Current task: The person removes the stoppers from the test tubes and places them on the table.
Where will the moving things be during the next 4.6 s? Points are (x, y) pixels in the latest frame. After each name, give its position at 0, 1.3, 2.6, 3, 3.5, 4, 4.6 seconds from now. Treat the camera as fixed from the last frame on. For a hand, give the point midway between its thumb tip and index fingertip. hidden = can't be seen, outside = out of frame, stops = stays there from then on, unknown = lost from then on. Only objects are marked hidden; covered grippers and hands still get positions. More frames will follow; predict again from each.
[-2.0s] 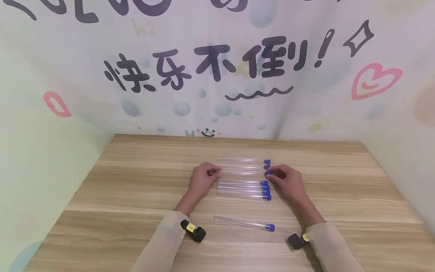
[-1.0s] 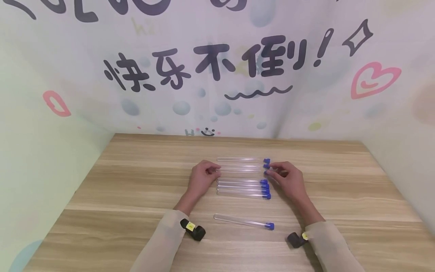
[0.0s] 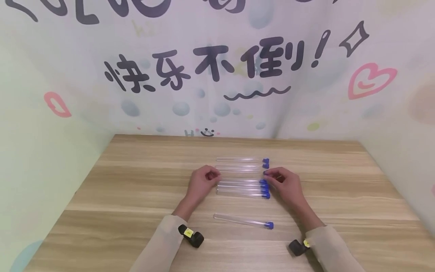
blue stopper: (263, 183) (263, 180) (266, 175) (266, 175) (266, 175) (267, 174) (265, 177)

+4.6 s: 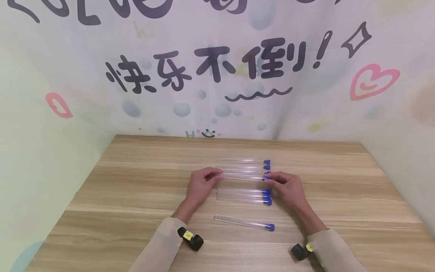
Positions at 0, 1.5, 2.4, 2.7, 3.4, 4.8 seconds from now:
clear test tube: (243, 177) (243, 177) (234, 169) (237, 171) (242, 177) (243, 178)
blue stopper: (266, 178) (267, 178) (278, 171) (276, 173) (270, 179) (269, 179)
left hand: (222, 174) (223, 175) (210, 166) (214, 169) (223, 176) (224, 178)
right hand: (265, 179) (266, 179) (278, 172) (274, 174) (269, 179) (268, 179)

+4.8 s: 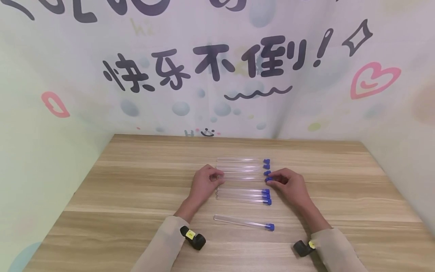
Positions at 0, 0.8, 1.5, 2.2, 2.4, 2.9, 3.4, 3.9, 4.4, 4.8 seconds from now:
left hand: (224, 177) (224, 175) (223, 175) (221, 174) (220, 177) (220, 182) stops
right hand: (268, 179) (268, 178) (269, 178) (271, 177) (271, 182) (268, 187) stops

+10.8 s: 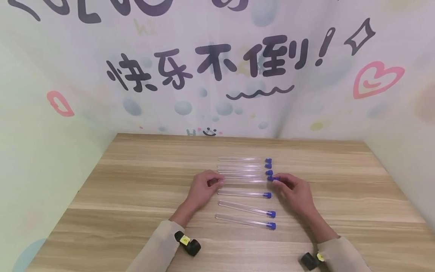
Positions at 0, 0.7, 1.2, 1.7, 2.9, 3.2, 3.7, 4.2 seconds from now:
left hand: (223, 181) (223, 182) (223, 183) (223, 183) (221, 180) (222, 185) (223, 190) (224, 192)
right hand: (273, 180) (271, 182) (272, 183) (272, 181) (274, 181) (270, 187) (267, 194) (266, 196)

